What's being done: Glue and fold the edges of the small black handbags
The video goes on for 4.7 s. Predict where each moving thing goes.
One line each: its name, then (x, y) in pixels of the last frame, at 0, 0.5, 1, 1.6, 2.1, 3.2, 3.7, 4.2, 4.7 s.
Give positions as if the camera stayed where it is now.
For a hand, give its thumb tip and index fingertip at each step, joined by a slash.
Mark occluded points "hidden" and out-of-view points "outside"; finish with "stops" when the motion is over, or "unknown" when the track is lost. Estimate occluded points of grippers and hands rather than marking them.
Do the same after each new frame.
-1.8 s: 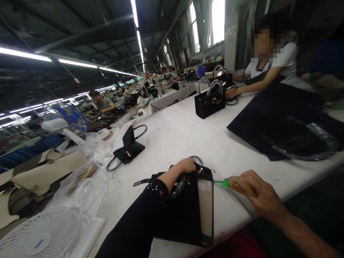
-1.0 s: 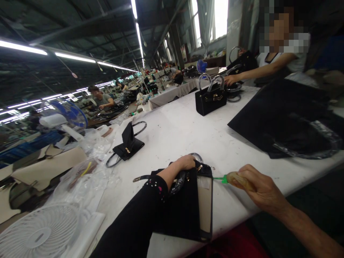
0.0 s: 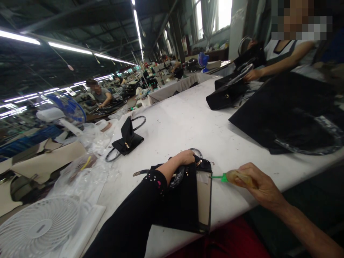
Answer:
glue bottle with green nozzle: (238, 178) (239, 183) (236, 181) (238, 182) (240, 194) (238, 192) (241, 212) (243, 216) (244, 217)
right hand: (238, 182)/(237, 178) (239, 187)/(237, 182) (236, 185)/(236, 181) (239, 185)/(238, 182) (239, 192)/(239, 192) (242, 200)/(237, 195) (243, 215)/(237, 210) (243, 216)/(237, 209) (244, 223)/(240, 219)

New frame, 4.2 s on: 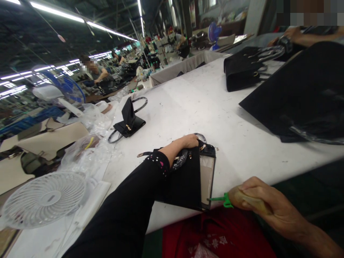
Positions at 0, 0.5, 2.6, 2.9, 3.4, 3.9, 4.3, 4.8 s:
glue bottle with green nozzle: (245, 199) (245, 200) (236, 181) (238, 181) (237, 185) (236, 187) (237, 193) (238, 185)
small black handbag with beige side panel: (184, 176) (184, 175) hidden (174, 176) (172, 179) (171, 182) stops
right hand: (245, 199)/(240, 193) (245, 205)/(242, 201) (235, 180)/(234, 179) (236, 178)/(240, 183) (234, 182)/(237, 185) (235, 187)/(234, 188) (236, 192)/(234, 191) (237, 182)/(239, 185)

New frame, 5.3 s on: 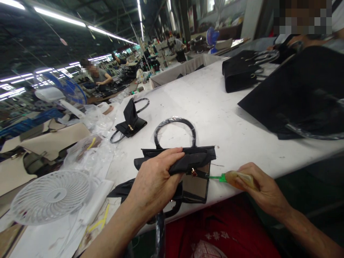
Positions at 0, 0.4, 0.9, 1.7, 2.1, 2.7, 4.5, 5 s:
glue bottle with green nozzle: (239, 180) (240, 196) (238, 188) (240, 190) (240, 193) (240, 193) (236, 195) (240, 195)
small black handbag with beige side panel: (176, 176) (176, 179) (175, 187) (171, 196) (170, 196) (171, 196) hidden hidden
left hand: (181, 167)/(192, 157) (181, 171)/(189, 160) (176, 182)/(185, 167) (166, 201)/(179, 179) (166, 203)/(176, 182) (168, 205)/(181, 184) unknown
right hand: (238, 182)/(238, 181) (238, 193)/(235, 192) (237, 190)/(236, 189) (238, 194)/(236, 192) (238, 194)/(234, 191) (238, 191)/(237, 193) (236, 188)/(240, 195) (239, 188)/(243, 196)

